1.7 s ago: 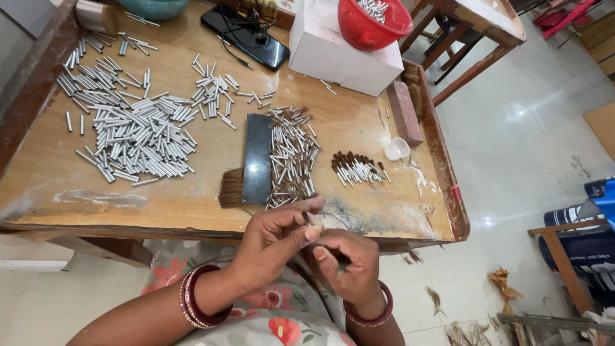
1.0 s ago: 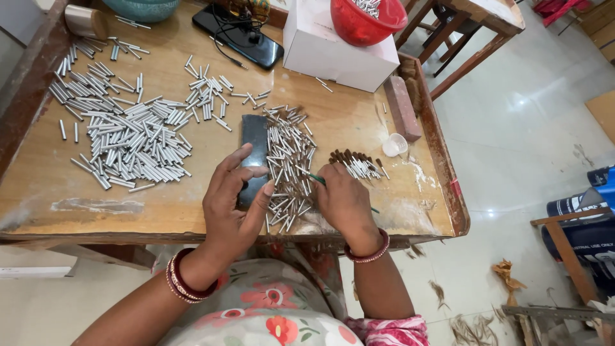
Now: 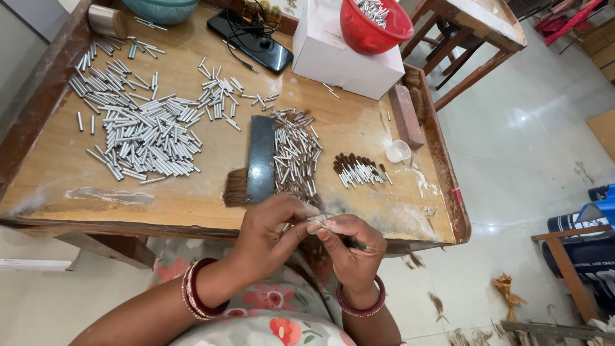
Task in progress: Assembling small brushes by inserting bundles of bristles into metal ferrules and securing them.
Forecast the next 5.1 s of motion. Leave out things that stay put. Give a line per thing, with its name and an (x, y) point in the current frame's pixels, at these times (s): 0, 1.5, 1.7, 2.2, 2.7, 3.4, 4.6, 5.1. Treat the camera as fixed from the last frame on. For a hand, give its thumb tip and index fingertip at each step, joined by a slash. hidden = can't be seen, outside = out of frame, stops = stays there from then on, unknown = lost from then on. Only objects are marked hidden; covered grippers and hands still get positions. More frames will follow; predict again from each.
thin green-handled poking tool: (354, 244) (351, 258) (355, 261) (350, 257) (326, 187) (350, 259) (347, 257) (358, 262)
metal ferrule with brown bristles: (316, 219) (316, 232) (315, 234) (316, 225) hidden hidden hidden hidden
metal ferrule with brown bristles: hidden hidden hidden hidden hidden (312, 218) (314, 221) (316, 236)
left hand: (314, 226)/(316, 216) (307, 230)/(311, 229) (304, 224)/(310, 226) (320, 238)/(320, 238) (268, 179)/(263, 168) (311, 221)/(317, 227) (309, 227)/(304, 227) (307, 228)/(311, 230)
right hand: (319, 229)/(327, 222) (325, 244)/(329, 235) (324, 248)/(329, 240) (325, 242)/(326, 235) (318, 187)/(321, 186) (316, 230)/(323, 227) (319, 239)/(326, 226) (326, 248)/(328, 239)

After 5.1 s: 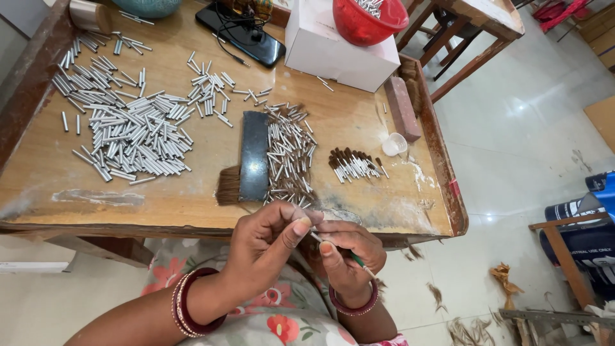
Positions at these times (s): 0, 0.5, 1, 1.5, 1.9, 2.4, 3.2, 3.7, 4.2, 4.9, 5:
thin green-handled poking tool: (356, 258) (351, 230) (320, 183) (346, 200) (323, 212) (314, 213) (347, 254) (344, 248) (322, 186) (320, 195) (320, 193)
metal ferrule with brown bristles: (312, 234) (326, 198) (330, 190) (335, 182) stops
metal ferrule with brown bristles: hidden hidden hidden (308, 188) (284, 187) (292, 198) (311, 228) (312, 214) hidden hidden hidden
metal ferrule with brown bristles: hidden hidden hidden hidden hidden hidden hidden hidden hidden (298, 184) (287, 174)
left hand: (304, 225)/(308, 227) (302, 213)/(297, 191) (262, 177)/(255, 165) (293, 198)/(294, 186) (282, 189)/(285, 188) (289, 198)/(289, 201) (300, 218)/(305, 220) (311, 224)/(310, 215) (259, 175)/(253, 165) (296, 180)/(292, 176) (286, 174)/(285, 174)
right hand: (323, 244)/(325, 236) (331, 212)/(334, 206) (313, 184)/(314, 180) (323, 192)/(336, 176) (322, 216)/(322, 200) (320, 217)/(323, 209) (318, 241)/(322, 232) (319, 234)/(322, 223) (314, 187)/(319, 184) (301, 191)/(328, 159) (305, 195)/(325, 161)

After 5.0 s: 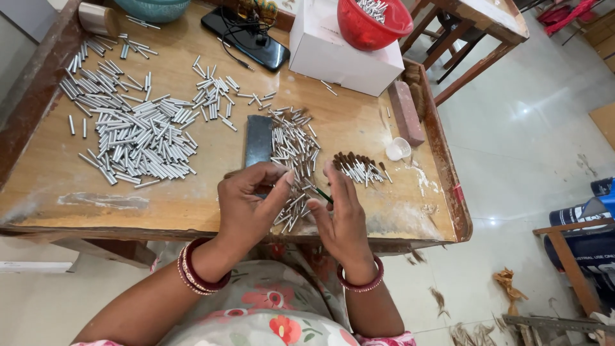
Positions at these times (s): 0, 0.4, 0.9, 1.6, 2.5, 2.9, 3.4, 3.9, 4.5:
thin green-handled poking tool: (324, 195) (316, 205) (350, 245) (349, 258) (351, 207) (321, 214) (338, 235) (359, 255) (349, 244)
metal ferrule with brown bristles: (291, 176) (294, 187) (316, 216) (315, 220) hidden hidden hidden hidden hidden
metal ferrule with brown bristles: hidden hidden hidden hidden (313, 194) (296, 195) (289, 196) (316, 231) (320, 215)
left hand: (290, 176)/(289, 176) (286, 182)/(288, 182) (315, 218)/(311, 215) (320, 231)/(317, 234) (301, 199)/(299, 190) (289, 194)/(292, 192) (292, 203)/(293, 203) (308, 223)/(310, 225) (318, 227)/(317, 214)
right hand: (308, 197)/(329, 163) (321, 210)/(326, 202) (324, 227)/(329, 220) (318, 244)/(325, 231) (324, 197)/(342, 179) (327, 218)/(327, 206) (321, 220)/(330, 213) (329, 245)/(331, 236) (325, 232)/(328, 226)

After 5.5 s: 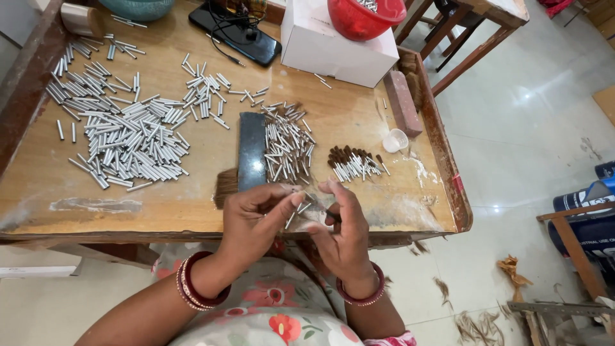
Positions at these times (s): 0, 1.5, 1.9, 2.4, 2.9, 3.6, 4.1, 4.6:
thin green-handled poking tool: (332, 214) (347, 256) (344, 239) (316, 190) (340, 217) (316, 216) (349, 252) (343, 256)
metal ferrule with brown bristles: (305, 196) (314, 223) (314, 212) hidden hidden hidden hidden hidden
metal ferrule with brown bristles: hidden hidden hidden hidden (314, 206) (296, 201) (311, 219) (312, 219)
left hand: (295, 199)/(299, 194) (311, 227)/(315, 217) (311, 221)/(309, 203) (260, 182)/(254, 173) (302, 216)/(308, 203) (294, 203)/(293, 204) (313, 226)/(313, 223) (318, 235)/(315, 240)
right hand: (303, 221)/(334, 183) (320, 239)/(324, 229) (320, 229)/(322, 221) (309, 191)/(312, 187) (310, 215)/(319, 210) (319, 218)/(323, 210) (322, 234)/(325, 228) (325, 238)/(330, 232)

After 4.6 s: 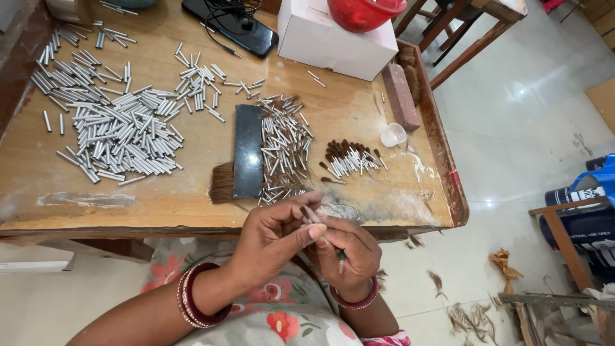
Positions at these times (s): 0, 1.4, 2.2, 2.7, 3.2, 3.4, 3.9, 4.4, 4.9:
thin green-handled poking tool: (340, 253) (347, 245) (313, 215) (311, 216) (345, 253) (344, 254) (345, 255) (314, 200) (330, 225)
metal ferrule with brown bristles: hidden (310, 214) (291, 201) (292, 203) (310, 225) (308, 231) (310, 219) hidden hidden
left hand: (315, 231)/(312, 236) (308, 217)/(313, 218) (286, 200)/(287, 199) (291, 205)/(290, 209) (300, 225)/(304, 221) (297, 218)/(302, 221) (314, 232)/(306, 237) (250, 175)/(246, 167) (302, 204)/(303, 196)
right hand: (322, 235)/(327, 228) (314, 227)/(320, 224) (314, 217)/(319, 211) (314, 218)/(319, 212) (318, 237)/(320, 227) (316, 242)/(319, 234) (317, 245)/(321, 241) (305, 202)/(303, 192) (305, 206)/(324, 197)

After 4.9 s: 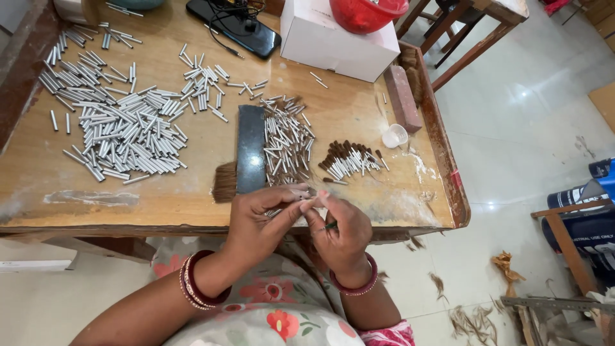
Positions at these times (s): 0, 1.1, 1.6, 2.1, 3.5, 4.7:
thin green-handled poking tool: (332, 225) (348, 247) (344, 261) (327, 202) (324, 179) (347, 246)
metal ferrule with brown bristles: (309, 196) (312, 221) (310, 218) hidden hidden hidden
metal ferrule with brown bristles: hidden hidden hidden hidden (280, 175) (308, 221)
left hand: (304, 205)/(304, 197) (304, 215)/(307, 216) (314, 229)/(309, 233) (257, 172)/(251, 163) (279, 183)/(281, 181) (299, 213)/(301, 216)
right hand: (307, 207)/(325, 197) (321, 230)/(325, 223) (320, 240)/(324, 234) (319, 198)/(315, 188) (330, 186)/(328, 173) (316, 230)/(320, 223)

